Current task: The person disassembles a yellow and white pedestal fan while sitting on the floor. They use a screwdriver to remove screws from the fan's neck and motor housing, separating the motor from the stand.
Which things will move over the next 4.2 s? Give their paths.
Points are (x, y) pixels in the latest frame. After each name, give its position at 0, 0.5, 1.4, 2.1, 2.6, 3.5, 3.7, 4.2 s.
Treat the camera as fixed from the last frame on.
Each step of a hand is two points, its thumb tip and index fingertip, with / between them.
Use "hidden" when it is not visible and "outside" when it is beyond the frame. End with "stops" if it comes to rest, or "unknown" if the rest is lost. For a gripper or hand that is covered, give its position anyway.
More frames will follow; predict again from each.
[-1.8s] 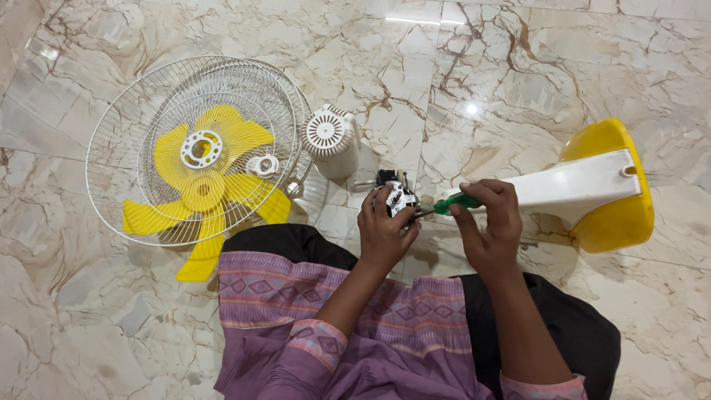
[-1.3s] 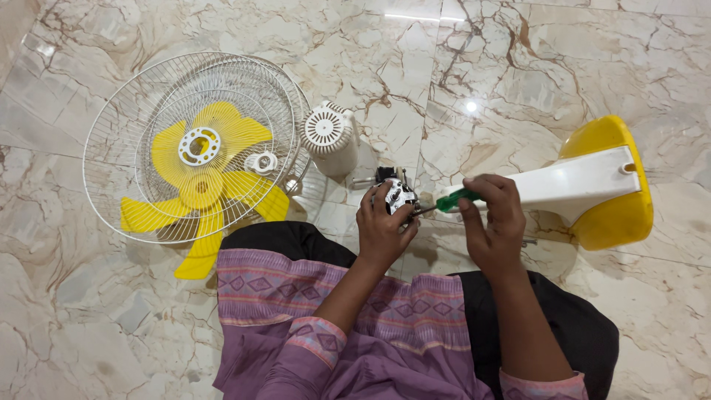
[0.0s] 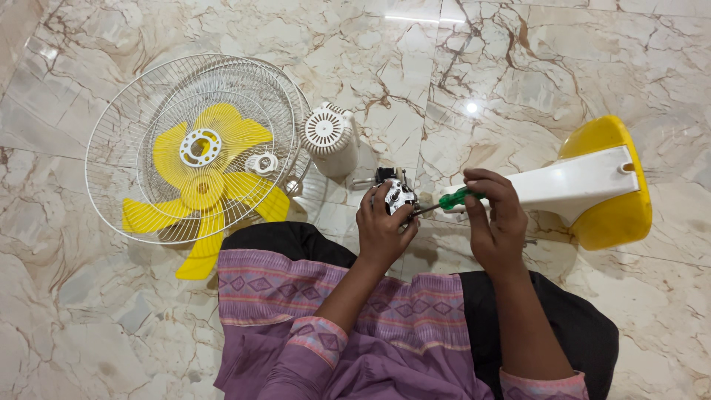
green-handled screwdriver: (451, 200) (451, 198) (446, 198) (447, 201) (437, 204) (441, 197) stops
right hand: (467, 196)/(472, 181) (469, 196)/(475, 171) (457, 204)/(464, 172) (450, 202)/(463, 180) (447, 211)/(449, 197) (446, 204)/(455, 175) (452, 199)/(461, 174) (460, 192)/(464, 167)

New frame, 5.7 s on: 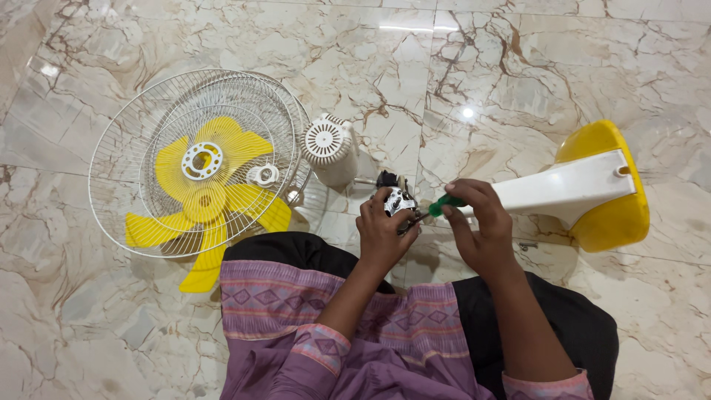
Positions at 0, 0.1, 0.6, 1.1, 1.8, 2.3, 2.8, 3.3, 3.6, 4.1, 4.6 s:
green-handled screwdriver: (440, 206) (440, 206) (452, 209) (495, 208) (478, 201) (469, 198) hidden hidden hidden hidden hidden
metal fan motor: (398, 206) (398, 206) (398, 206) (396, 205) (396, 203) (396, 192) (396, 192) (396, 192) (395, 188) (393, 193) (403, 189)
small dark screw: hidden hidden hidden hidden (411, 206) (421, 220) (431, 234) (441, 248) stops
left hand: (417, 229)/(413, 217) (417, 229)/(412, 217) (417, 229)/(412, 215) (416, 225)/(410, 216) (407, 213)/(408, 207) (445, 270)/(445, 260) (440, 256)/(438, 252) (425, 238)/(427, 230) (396, 178)/(367, 159) (396, 197)/(380, 175) (409, 218)/(391, 176)
right hand: (441, 206)/(450, 184) (446, 210)/(451, 188) (464, 213)/(474, 195) (496, 189)/(502, 173) (464, 202)/(452, 182) (462, 211)/(447, 189) (453, 213)/(454, 190) (453, 212)/(452, 189) (453, 217)/(453, 192) (454, 216)/(454, 198) (455, 204)/(466, 194)

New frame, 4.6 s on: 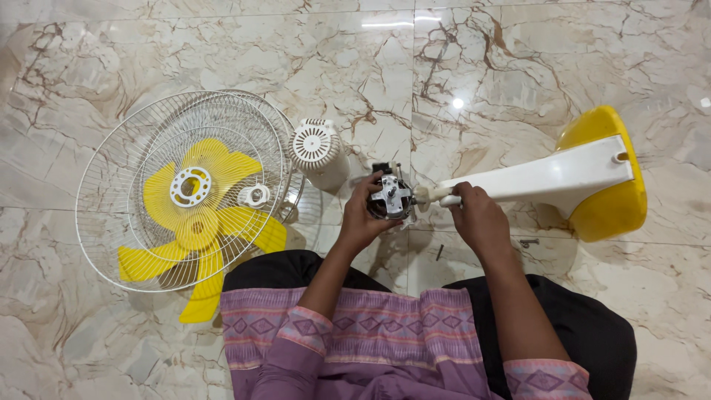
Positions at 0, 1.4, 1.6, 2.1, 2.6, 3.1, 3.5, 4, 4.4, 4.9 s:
green-handled screwdriver: hidden (440, 188) (436, 188) (426, 189) (423, 186) (412, 195) (423, 192) (438, 188) (437, 186) (437, 180)
metal fan motor: (390, 198) (386, 213) (385, 214) (384, 214) (383, 218) stops
left hand: (402, 222)/(380, 181) (401, 235)/(373, 192) (401, 233)/(373, 191) (401, 235)/(379, 196) (399, 235)/(379, 198) (401, 233)/(373, 194) stops
right hand: (447, 204)/(458, 193) (444, 189)/(459, 169) (438, 189)/(452, 172) (423, 192)/(433, 167) (431, 186)/(428, 162) (412, 199)/(429, 193) (406, 221)/(424, 227) (443, 175)/(462, 169) (449, 183)/(451, 162) (456, 180)/(449, 155)

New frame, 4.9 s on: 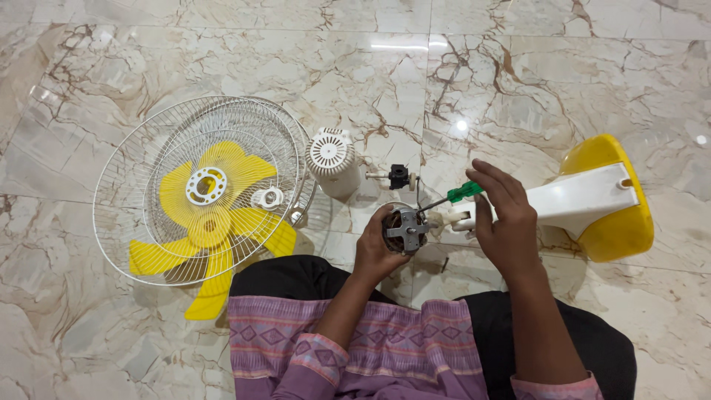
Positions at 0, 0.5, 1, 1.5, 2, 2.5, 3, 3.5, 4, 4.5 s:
right hand: (474, 196)/(469, 171) (473, 197)/(475, 181) (463, 201)/(480, 194) (469, 197)/(476, 190) (471, 199)/(479, 187) (474, 198)/(472, 184) (475, 200)/(486, 184) (469, 199)/(483, 192) (471, 199)/(485, 193) (487, 191)/(505, 185)

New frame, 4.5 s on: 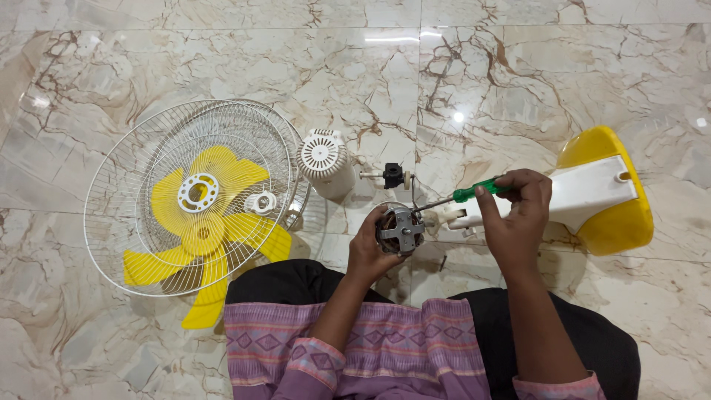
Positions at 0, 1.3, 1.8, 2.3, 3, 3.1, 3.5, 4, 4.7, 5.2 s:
green-handled screwdriver: (462, 194) (456, 198) (449, 197) (449, 203) (461, 202) (462, 202) (454, 197) (451, 197) stops
left hand: (409, 253)/(384, 207) (411, 252)/(384, 206) (407, 252)/(398, 212) stops
right hand: (480, 189)/(498, 182) (478, 197)/(485, 188) (475, 196)/(478, 183) (468, 205)/(478, 199) (484, 192)/(495, 171) (484, 193)/(496, 176) (470, 202)/(466, 186) (482, 194)/(484, 175) (469, 200)/(472, 183) (461, 205)/(469, 190)

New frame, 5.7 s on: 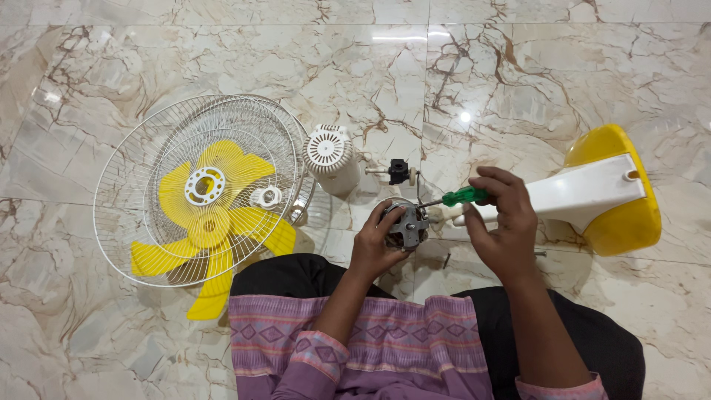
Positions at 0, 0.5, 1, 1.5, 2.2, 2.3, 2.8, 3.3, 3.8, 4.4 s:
right hand: (470, 205)/(476, 183) (481, 197)/(482, 179) (483, 197)/(488, 181) (474, 194)/(487, 182) (475, 203)/(478, 185) (473, 205)/(475, 180) (479, 202)/(481, 180) (476, 200)/(476, 170) (475, 198)/(478, 169) (473, 207)/(483, 188)

